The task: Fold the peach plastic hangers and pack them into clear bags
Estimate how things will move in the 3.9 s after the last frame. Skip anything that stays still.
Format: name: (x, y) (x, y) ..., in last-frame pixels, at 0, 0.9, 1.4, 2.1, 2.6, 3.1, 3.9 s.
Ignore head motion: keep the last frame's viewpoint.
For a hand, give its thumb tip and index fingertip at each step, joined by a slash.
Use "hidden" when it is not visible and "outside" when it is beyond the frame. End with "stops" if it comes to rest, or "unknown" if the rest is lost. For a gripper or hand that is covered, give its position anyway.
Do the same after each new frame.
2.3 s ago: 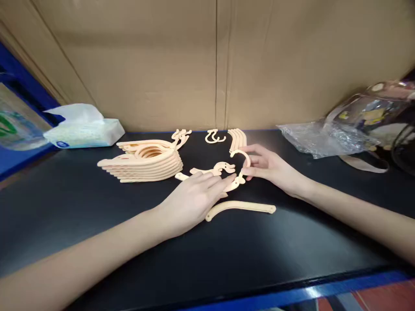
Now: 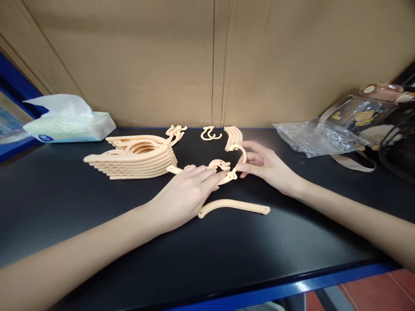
peach hanger hook: (244, 153) (241, 156) (241, 156) (227, 150) (218, 152) stops
long peach hanger arm: (222, 181) (222, 183) (222, 184) (209, 190) (193, 204) stops
long peach hanger arm: (233, 204) (233, 204) (233, 204) (233, 204) (229, 206) (240, 213) (239, 213)
left hand: (214, 186)/(226, 175) (213, 187)/(227, 175) (213, 186)/(227, 175) (216, 194)/(224, 176) (218, 176)/(212, 190) (219, 178)/(218, 187) (219, 179)/(218, 187)
right hand: (234, 167)/(234, 147) (235, 168)/(228, 149) (235, 169)/(227, 149) (238, 190)/(235, 181) (237, 201)/(238, 205) (236, 202)/(239, 204) (242, 204)/(239, 203)

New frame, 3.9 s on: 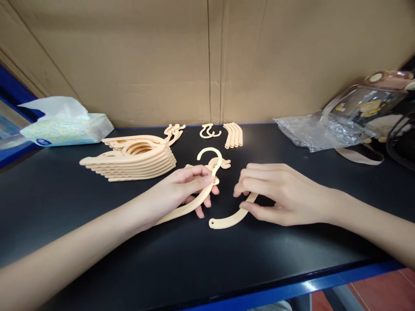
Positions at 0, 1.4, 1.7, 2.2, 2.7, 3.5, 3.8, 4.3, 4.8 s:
peach hanger hook: (217, 152) (221, 160) (219, 158) (217, 152) (219, 155) (221, 160) (226, 168) (228, 169) (231, 169)
long peach hanger arm: (191, 206) (184, 211) (182, 214) (186, 209) (190, 205) (206, 196) (152, 189) (153, 185) (153, 184)
long peach hanger arm: (241, 213) (237, 186) (236, 191) (237, 192) (238, 192) (241, 191) (245, 189) (243, 180) (239, 180)
left hand: (219, 178)/(218, 186) (220, 182)/(225, 187) (220, 185)/(226, 186) (215, 181)/(223, 186) (217, 180)/(212, 207) (219, 185)/(202, 212) (222, 200)/(196, 209) (224, 202)/(198, 210) (225, 204)/(205, 212)
right hand: (244, 204)/(241, 202) (240, 187)/(244, 186) (240, 194)/(239, 188) (239, 197)/(238, 192) (239, 199)/(237, 195) (240, 199)/(240, 195) (239, 199)/(245, 184) (244, 181)/(238, 155) (241, 199)/(224, 180)

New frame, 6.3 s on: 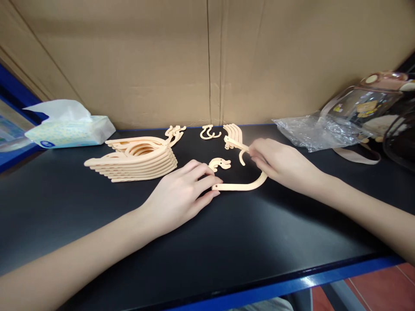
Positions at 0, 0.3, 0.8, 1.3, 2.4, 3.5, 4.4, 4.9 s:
peach hanger hook: (242, 154) (243, 158) (241, 160) (241, 162) (246, 159) (241, 158) (238, 161) (237, 164)
long peach hanger arm: (243, 187) (248, 186) (248, 185) (239, 187) (238, 181) (231, 188) (230, 194) (231, 194)
long peach hanger arm: (243, 148) (243, 154) (243, 158) (244, 158) (253, 154) (246, 152) (244, 154) (244, 157)
short peach hanger extension: (213, 167) (213, 167) (213, 167) (212, 170) (208, 172) (216, 185) (213, 194) (215, 195)
left hand: (218, 189)/(221, 185) (215, 190)/(222, 186) (217, 194)/(221, 171) (208, 185)/(218, 178) (195, 172)/(212, 163) (215, 188)/(215, 194) (224, 202)/(206, 202) (222, 201)/(208, 199)
right hand: (257, 157)/(253, 159) (255, 158)/(246, 155) (252, 159)/(244, 160) (242, 193)/(241, 188) (243, 184)/(246, 183) (235, 193)/(234, 186) (234, 197)/(237, 192) (234, 199)/(237, 193)

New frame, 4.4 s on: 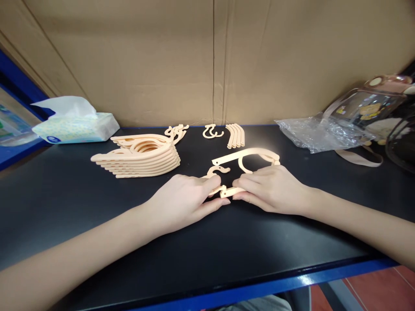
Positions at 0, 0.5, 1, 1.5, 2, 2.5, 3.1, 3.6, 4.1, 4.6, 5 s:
peach hanger hook: (241, 160) (240, 162) (238, 167) (240, 161) (239, 163) (239, 167) (240, 166) (239, 166) (239, 167) (238, 167) (236, 169)
long peach hanger arm: (246, 153) (246, 156) (244, 162) (246, 154) (246, 156) (244, 162) (246, 160) (246, 160) (246, 160) (245, 160) (242, 161)
short peach hanger extension: (215, 191) (217, 192) (218, 196) (216, 193) (216, 195) (215, 196) (214, 198) (215, 198) (215, 198) (215, 200) (204, 195)
left hand: (226, 200)/(208, 199) (224, 198)/(210, 196) (222, 195)/(208, 195) (222, 197)/(210, 200) (219, 198)/(208, 198) (219, 196)/(205, 198) (220, 195)/(207, 201) (218, 197)/(206, 202) (219, 197)/(206, 202) (218, 197)/(206, 205) (223, 205)/(215, 210)
right hand: (236, 195)/(239, 190) (236, 197)/(239, 192) (235, 196)/(241, 196) (235, 196)/(241, 192) (236, 197)/(242, 193) (235, 197)/(243, 196) (234, 197)/(243, 195) (234, 197)/(245, 195) (234, 197)/(245, 196) (234, 198)/(245, 197) (235, 204)/(241, 200)

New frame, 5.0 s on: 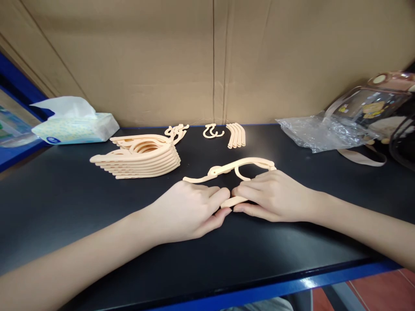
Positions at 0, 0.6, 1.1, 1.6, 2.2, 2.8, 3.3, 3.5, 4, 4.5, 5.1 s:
peach hanger hook: (237, 169) (234, 171) (234, 164) (242, 157) (239, 156) (238, 157) (235, 160) (235, 162) (230, 174) (229, 175) (221, 174)
long peach hanger arm: (236, 200) (248, 200) (244, 208) (244, 187) (241, 195) (240, 198) (243, 196) (244, 195) (240, 195) (239, 196) (207, 186)
long peach hanger arm: (243, 162) (236, 164) (237, 160) (243, 150) (241, 149) (241, 151) (237, 154) (237, 156) (230, 166) (229, 168) (231, 186)
short peach hanger extension: (204, 196) (187, 188) (173, 181) (220, 159) (227, 174) (237, 182) (240, 191) (236, 190) (224, 186) (222, 184) (210, 176)
left hand: (224, 206)/(216, 211) (224, 213)/(212, 214) (206, 220)/(208, 223) (203, 183)/(222, 185) (223, 203)/(220, 200) (218, 204)/(230, 197) (214, 203)/(231, 202) (214, 202)/(231, 201) (214, 187)/(227, 185) (216, 183)/(204, 190) (213, 179)/(200, 178)
right hand: (236, 206)/(242, 200) (249, 167)/(248, 170) (247, 168)/(238, 169) (253, 159)/(244, 163) (252, 163)/(243, 160) (250, 164)/(241, 161) (246, 168)/(238, 164) (246, 169)/(238, 165) (244, 177)/(234, 177) (243, 183)/(232, 180) (240, 219)/(217, 182)

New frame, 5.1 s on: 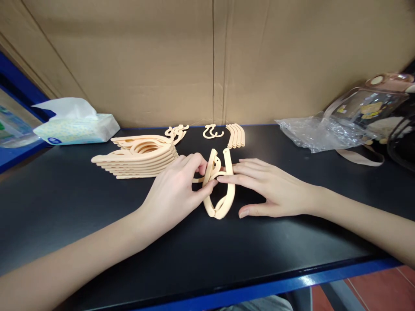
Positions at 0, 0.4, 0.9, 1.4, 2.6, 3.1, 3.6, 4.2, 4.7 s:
peach hanger hook: (221, 174) (208, 171) (209, 175) (211, 176) hidden hidden hidden hidden hidden
long peach hanger arm: (207, 186) (210, 161) (213, 166) (211, 163) (217, 161) (219, 162) (218, 159) (220, 158) (221, 161)
long peach hanger arm: (231, 186) (211, 183) (211, 185) (215, 199) (214, 198) (216, 197) (216, 186) (224, 185) (227, 187)
short peach hanger extension: (198, 181) (232, 174) (254, 181) (256, 181) (247, 175) (244, 173) (246, 171) (247, 179) (245, 183)
left hand: (213, 179)/(200, 178) (204, 169)/(202, 170) (203, 171)/(205, 176) (199, 173)/(206, 171) (214, 202)/(211, 203) (218, 203)/(215, 202) (220, 188)/(213, 194) (222, 191)/(220, 193) (223, 194)/(216, 197)
right hand: (239, 217)/(216, 181) (245, 173)/(232, 162) (252, 167)/(239, 168) (245, 189)/(233, 187) (243, 175)/(245, 176) (238, 180)/(239, 177) (248, 170)/(250, 177) (236, 187)/(249, 193) (240, 188)/(248, 192)

